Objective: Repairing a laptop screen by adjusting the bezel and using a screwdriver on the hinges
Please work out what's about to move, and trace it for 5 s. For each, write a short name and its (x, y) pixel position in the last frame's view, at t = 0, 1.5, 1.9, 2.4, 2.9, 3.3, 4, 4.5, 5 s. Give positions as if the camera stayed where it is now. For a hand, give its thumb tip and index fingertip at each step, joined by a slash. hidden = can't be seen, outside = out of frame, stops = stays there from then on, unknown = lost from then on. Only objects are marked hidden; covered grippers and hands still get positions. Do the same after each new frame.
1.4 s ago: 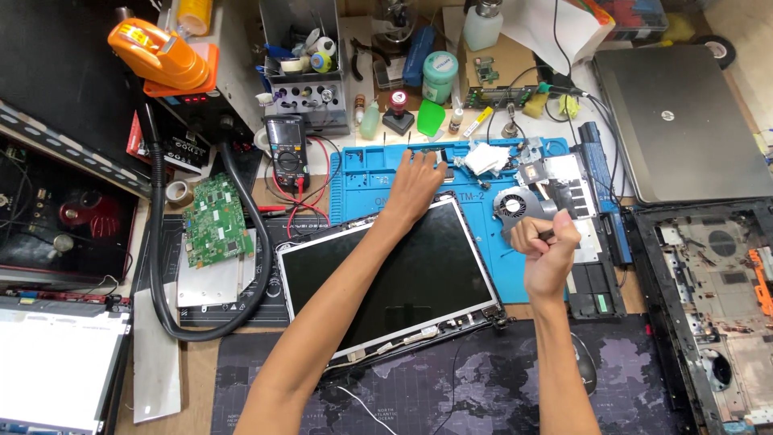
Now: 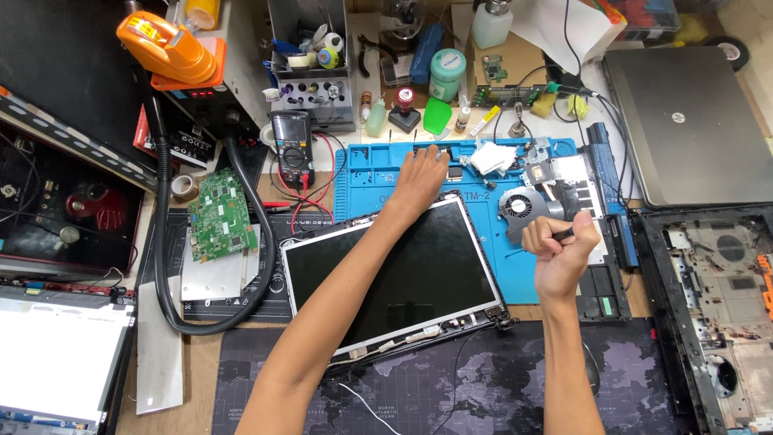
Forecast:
black screwdriver with blue cap: (560, 234) (564, 234) (560, 227) (551, 224) (520, 247) (477, 277) (483, 281) (494, 281) (519, 284)
left hand: (429, 172)/(442, 158) (437, 173)/(442, 163) (433, 177)/(435, 176) (418, 201)/(424, 200) (382, 276)/(392, 273) (393, 286)/(399, 278) (401, 287)/(408, 282) (411, 284)/(419, 279) (436, 293)/(441, 277)
right hand: (586, 212)/(560, 252) (594, 209)/(562, 248) (593, 206)/(553, 238) (563, 209)/(541, 209) (542, 247)/(555, 235) (507, 279)/(522, 265) (510, 284)/(523, 270) (521, 281)/(532, 272) (545, 283)/(595, 270)

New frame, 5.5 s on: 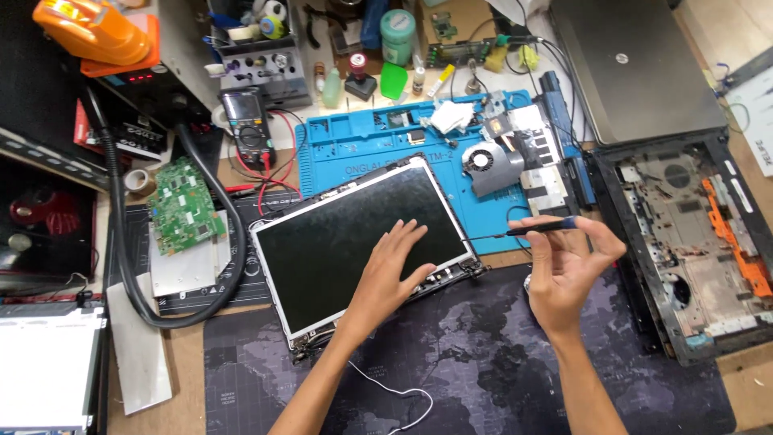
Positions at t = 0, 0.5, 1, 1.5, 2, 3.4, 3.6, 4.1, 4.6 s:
black screwdriver with blue cap: (522, 231) (510, 245) (542, 242) (554, 238) (549, 227) (503, 255) (490, 263) (482, 266) (498, 235)
left hand: (437, 268)/(426, 227) (451, 271)/(459, 248) (451, 272)/(473, 253) (438, 272)/(473, 250) (466, 283)/(462, 273) (469, 279)/(458, 262) (469, 278)/(459, 260) (468, 278)/(458, 262) (470, 278)/(455, 265)
right hand: (532, 231)/(583, 221) (518, 248)/(544, 235) (551, 247)/(596, 235) (569, 240)/(613, 234) (548, 242)/(558, 207) (504, 260)/(500, 250) (493, 268)/(490, 257) (485, 271)/(480, 259) (491, 252)/(495, 249)

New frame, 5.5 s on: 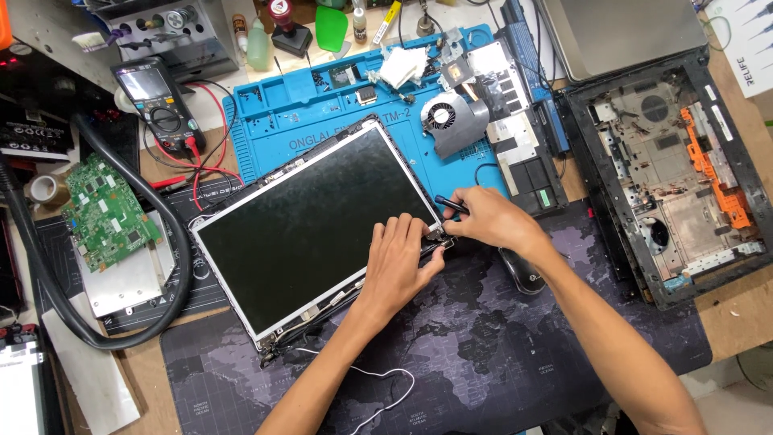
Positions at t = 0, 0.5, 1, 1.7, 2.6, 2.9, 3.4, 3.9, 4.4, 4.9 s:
laptop screen assembly: (316, 233) (316, 233) (316, 233) (316, 233) (315, 238) (313, 240) (270, 242) (257, 247) stops
black screwdriver with blue cap: (452, 207) (450, 207) (458, 203) (467, 202) (443, 206) (434, 202) (395, 232) (389, 182) (424, 173) (446, 186)
left hand: (441, 251)/(425, 238) (441, 250)/(425, 240) (445, 245)/(432, 237) (438, 247)/(441, 220) (250, 292)/(225, 272) (211, 285)/(196, 268) (144, 265)/(134, 252) (183, 268)/(165, 251) (339, 170)/(341, 144) (357, 106)/(360, 103)
right hand: (448, 228)/(450, 220) (444, 228)/(449, 221) (446, 225)/(449, 218) (451, 212)/(450, 213) (430, 212)/(430, 204) (421, 208)/(424, 201) (380, 236)/(392, 232) (377, 190)/(374, 194) (467, 183)/(449, 173) (481, 204)/(467, 194)

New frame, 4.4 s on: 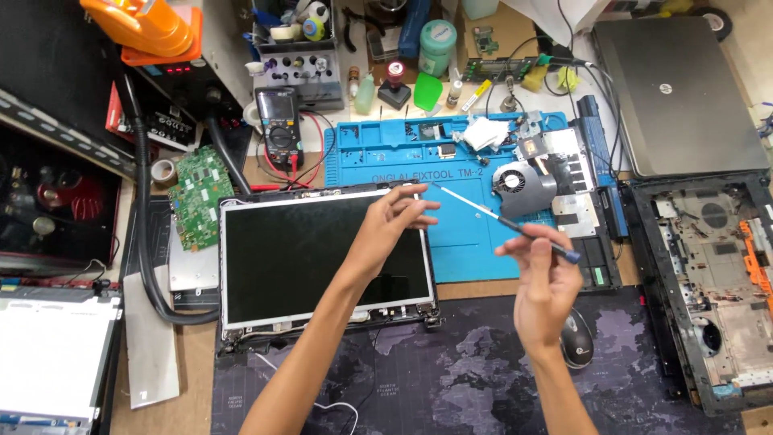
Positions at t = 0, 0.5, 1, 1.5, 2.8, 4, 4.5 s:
black screwdriver with blue cap: (507, 224) (517, 240) (485, 201) (372, 119) (454, 225) stops
metal pry tool: hidden hidden hidden hidden hidden (497, 288) (488, 302)
left hand: (425, 206)/(429, 184) (438, 156)/(440, 154) (398, 224)/(399, 211) (387, 325)/(384, 307) (388, 323)/(386, 305) (434, 323)/(435, 315) (434, 322)/(434, 314)
right hand: (542, 240)/(525, 228) (546, 263)/(532, 251) (502, 211)/(514, 204) (394, 104)/(395, 110) (310, 72)/(316, 73) (462, 289)/(458, 284) (454, 300)/(458, 296)

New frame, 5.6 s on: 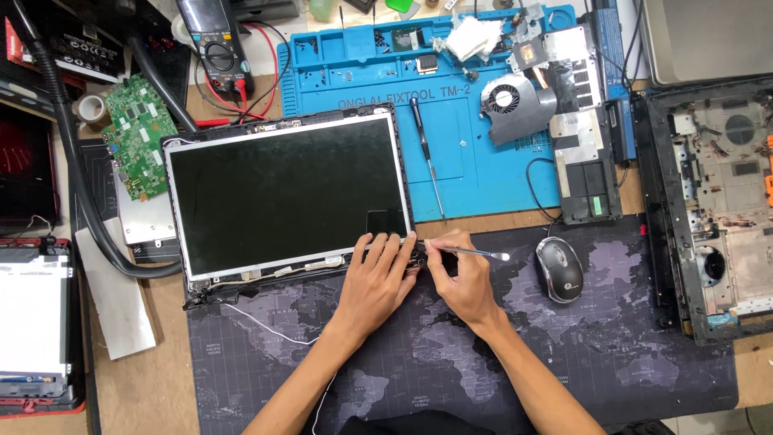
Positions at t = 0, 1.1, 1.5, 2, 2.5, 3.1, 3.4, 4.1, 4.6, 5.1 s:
metal pry tool: (465, 250) (472, 224) (459, 229) (470, 216) (478, 216) (479, 216) (480, 215) (479, 214) (476, 216) (473, 217)
left hand: (415, 265)/(414, 237) (415, 266)/(413, 235) (414, 267)/(412, 236) (403, 271)/(413, 233) (398, 274)/(407, 226) (399, 277)/(396, 248) (391, 267)/(385, 259) (394, 259)/(388, 259) (396, 270)/(391, 265) (397, 287)/(391, 271)
right hand: (431, 244)/(434, 244) (431, 219)/(436, 218) (424, 222)/(429, 221) (434, 215)/(437, 214) (447, 218)/(451, 216) (448, 215)/(452, 215) (447, 216)/(451, 215) (448, 215)/(452, 214) (444, 216)/(448, 214) (443, 221)/(446, 217)

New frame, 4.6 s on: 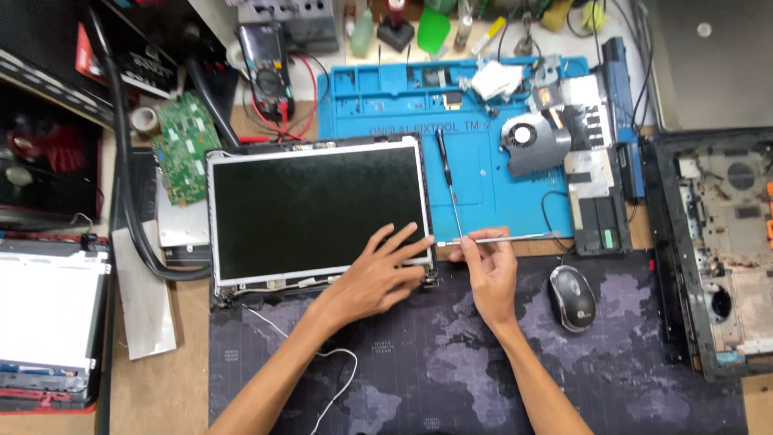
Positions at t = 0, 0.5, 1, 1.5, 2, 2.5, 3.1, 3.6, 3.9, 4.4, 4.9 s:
black screwdriver with blue cap: (449, 182) (449, 182) (449, 182) (449, 182) (481, 172) (505, 107) (500, 102) (546, 124) (537, 161) (546, 207) (547, 209)
left hand: (418, 286)/(413, 281) (420, 302)/(415, 286) (431, 301)/(432, 252) (434, 301)/(434, 255) (434, 298)/(434, 254) (435, 297)/(433, 255) (435, 296)/(432, 256) (434, 294)/(437, 255) (435, 290)/(437, 256) (399, 265)/(429, 249) (400, 272)/(430, 258)
right hand: (467, 238)/(471, 236) (466, 242)/(469, 239) (492, 268)/(504, 229) (449, 178)/(456, 160) (473, 159)/(474, 144) (507, 107)/(514, 100) (504, 101)/(509, 93) (562, 127)/(574, 120) (564, 162)/(575, 159) (573, 210)/(586, 207) (574, 212)/(587, 210)

